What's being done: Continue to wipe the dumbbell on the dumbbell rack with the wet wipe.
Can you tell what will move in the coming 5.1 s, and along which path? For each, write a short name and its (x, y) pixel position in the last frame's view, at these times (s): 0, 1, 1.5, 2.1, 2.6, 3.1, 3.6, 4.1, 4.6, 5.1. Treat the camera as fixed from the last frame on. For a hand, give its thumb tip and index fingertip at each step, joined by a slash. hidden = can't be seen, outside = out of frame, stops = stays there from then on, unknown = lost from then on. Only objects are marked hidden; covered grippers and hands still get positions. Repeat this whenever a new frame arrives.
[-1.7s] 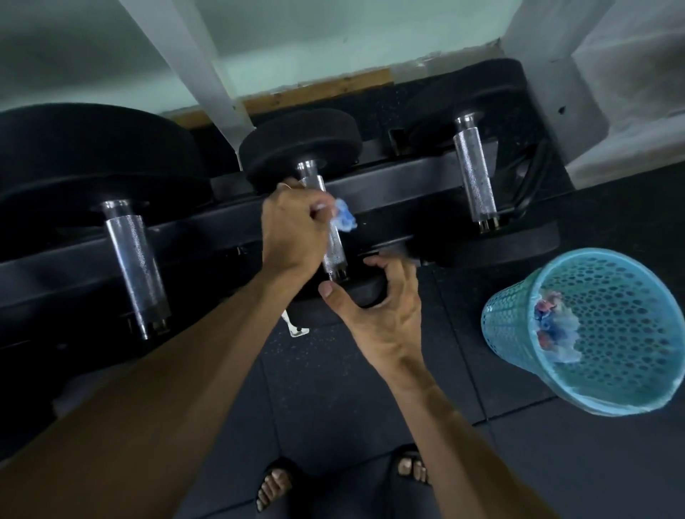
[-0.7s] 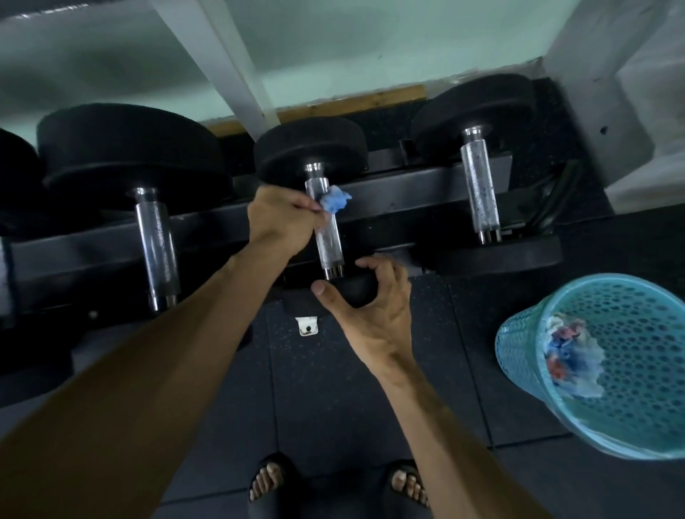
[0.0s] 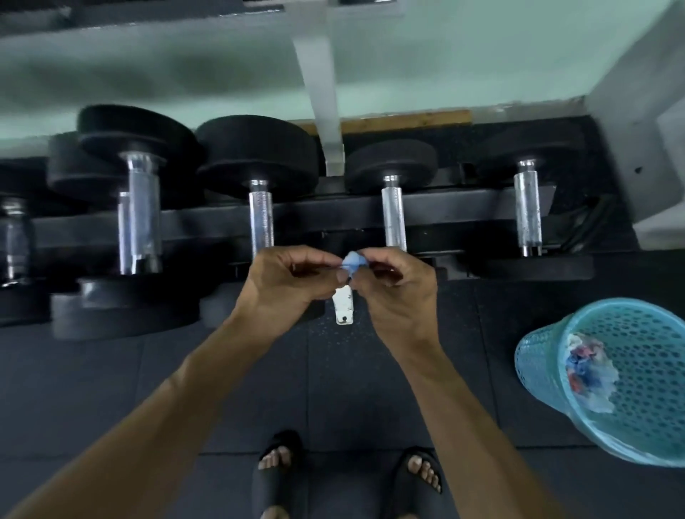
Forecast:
small blue wet wipe: (353, 262) (288, 218) (272, 233) (264, 201) (267, 226) (268, 252) (268, 228) (267, 204) (269, 212) (276, 248)
left hand: (345, 273)/(344, 267) (288, 275)/(263, 276) (290, 277)/(261, 276) (279, 288)/(252, 273) (276, 296)/(236, 274) (285, 287)/(237, 274) stops
right hand: (356, 267)/(353, 254) (291, 213)/(290, 207) (272, 237)/(271, 232) (263, 202)/(256, 200) (266, 224)/(265, 224) (268, 248)/(270, 247) (280, 268)/(268, 268) (270, 206)/(261, 198) (273, 216)/(265, 212) (286, 251)/(277, 250)

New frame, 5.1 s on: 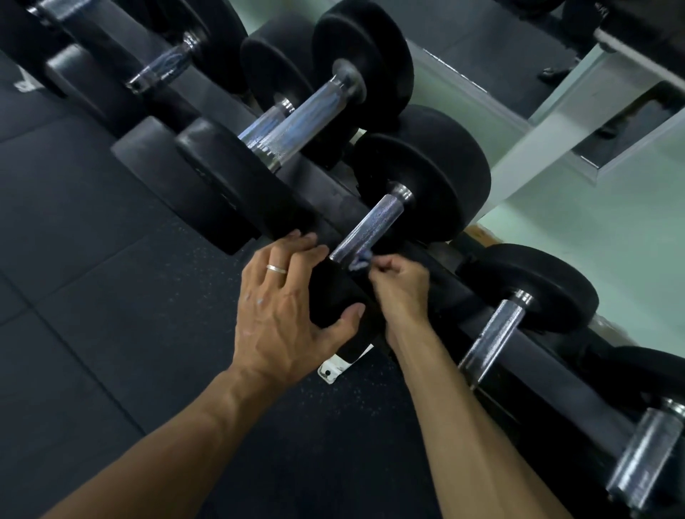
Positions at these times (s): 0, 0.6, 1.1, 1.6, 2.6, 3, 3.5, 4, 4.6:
small blue wet wipe: (362, 258) (368, 255) (352, 272) (400, 218) (387, 236) (379, 244) (356, 220) (349, 226) (334, 246)
right hand: (366, 269)/(361, 261) (365, 263)/(369, 247) (354, 278)/(352, 258) (388, 224)/(400, 201) (421, 232)/(386, 223) (433, 232)/(386, 226) (416, 240)/(369, 223) (404, 236)/(354, 231) (377, 253)/(346, 248)

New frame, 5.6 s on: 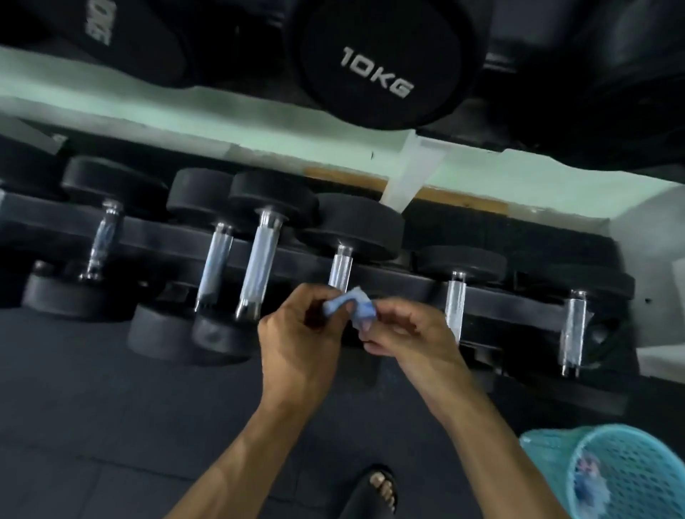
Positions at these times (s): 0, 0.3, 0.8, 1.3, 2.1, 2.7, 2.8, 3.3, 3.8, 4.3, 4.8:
small blue wet wipe: (354, 305) (346, 255) (233, 246) (278, 256) (328, 268) (331, 264) (328, 278) (326, 272) (329, 261) stops
left hand: (351, 304)/(347, 300) (352, 264)/(355, 266) (233, 243)/(233, 232) (281, 271)/(285, 270) (331, 266)/(330, 266) (332, 261)/(334, 261) (328, 279)/(329, 276) (328, 275)/(333, 268) (331, 267)/(334, 258) (329, 270)/(336, 265) (331, 281)/(339, 274)
right hand: (359, 319)/(355, 306) (359, 284)/(345, 263) (312, 302)/(306, 285) (312, 310)/(322, 315) (328, 318)/(343, 324) (331, 321)/(340, 327) (331, 323)/(340, 328) (329, 320)/(355, 328) (323, 320)/(379, 345) stops

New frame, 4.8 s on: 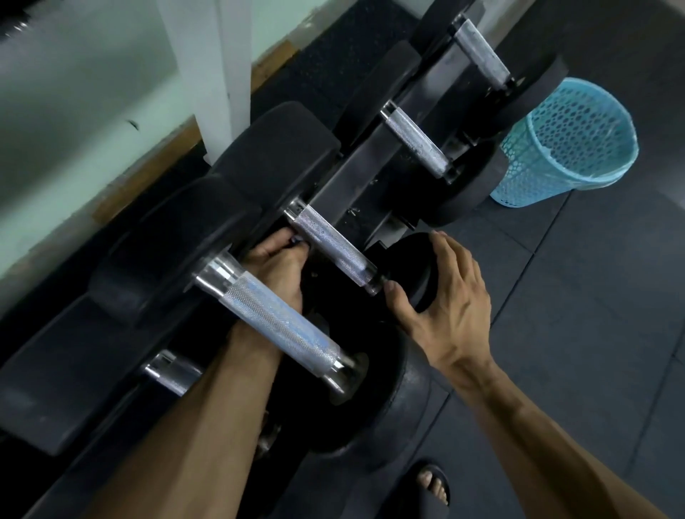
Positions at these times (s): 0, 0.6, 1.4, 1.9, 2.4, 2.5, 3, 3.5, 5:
small blue wet wipe: (296, 241) hidden hidden (353, 271) (312, 234) (306, 231) (328, 234) (318, 226) (365, 260)
left hand: (314, 250)/(319, 233) (349, 294)/(347, 277) (367, 298)/(355, 292) (359, 279)/(352, 272) (322, 237)/(313, 235) (315, 232)/(306, 230) (328, 242)/(328, 229) (310, 234)/(310, 219) (360, 271)/(370, 267)

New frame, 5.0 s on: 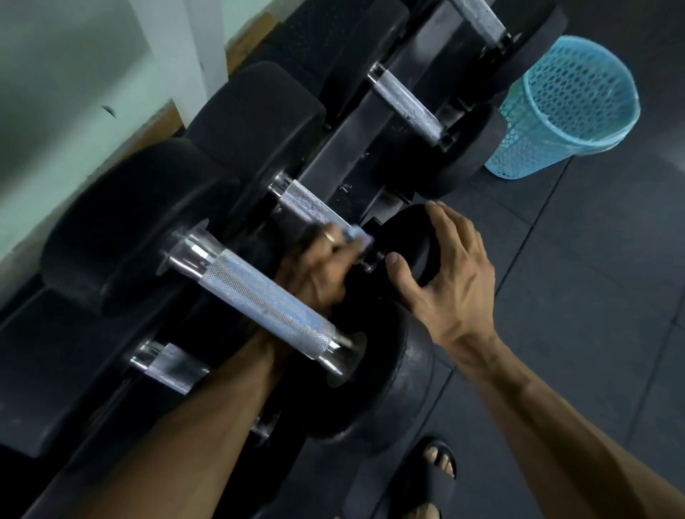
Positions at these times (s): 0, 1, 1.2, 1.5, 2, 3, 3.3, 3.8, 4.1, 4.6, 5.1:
small blue wet wipe: (359, 235) (309, 275) (299, 283) (267, 348) outside (276, 234) (216, 228) (211, 238) (272, 286) (261, 279) (294, 290)
right hand: (393, 249)/(429, 205) (392, 248)/(428, 203) (388, 252)/(426, 203) (404, 282)/(398, 254) outside/(303, 430) (288, 237)/(281, 234) (225, 236)/(207, 227) (223, 238)/(202, 232) (283, 285)/(267, 285) (260, 284)/(249, 276) (289, 297)/(290, 290)

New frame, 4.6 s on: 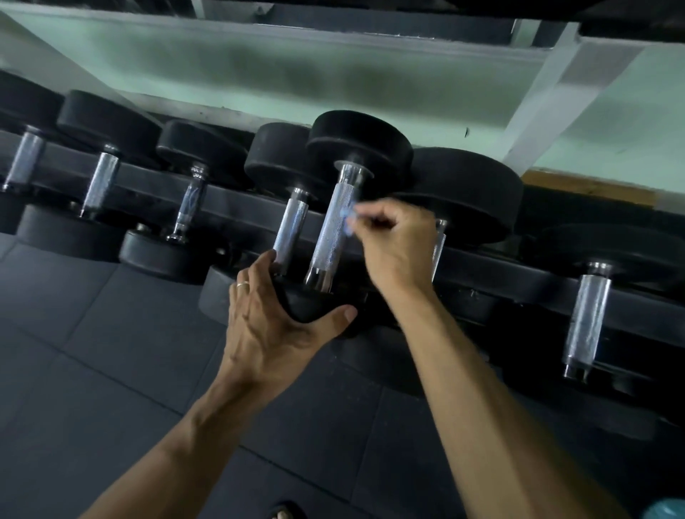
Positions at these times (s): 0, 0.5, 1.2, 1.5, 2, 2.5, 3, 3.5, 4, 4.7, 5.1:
small blue wet wipe: (350, 218) (348, 238) (349, 233) (343, 259) (365, 192) (359, 219) (352, 246) (347, 275) (365, 212) (365, 201) (341, 206)
right hand: (347, 219)/(349, 210) (345, 239)/(346, 233) (346, 242)/(349, 233) (341, 264)/(343, 255) (359, 205)/(359, 190) (356, 236)/(352, 219) (353, 254)/(347, 238) (351, 292)/(332, 282) (352, 231)/(350, 197) (397, 195)/(351, 189) (386, 202)/(333, 205)

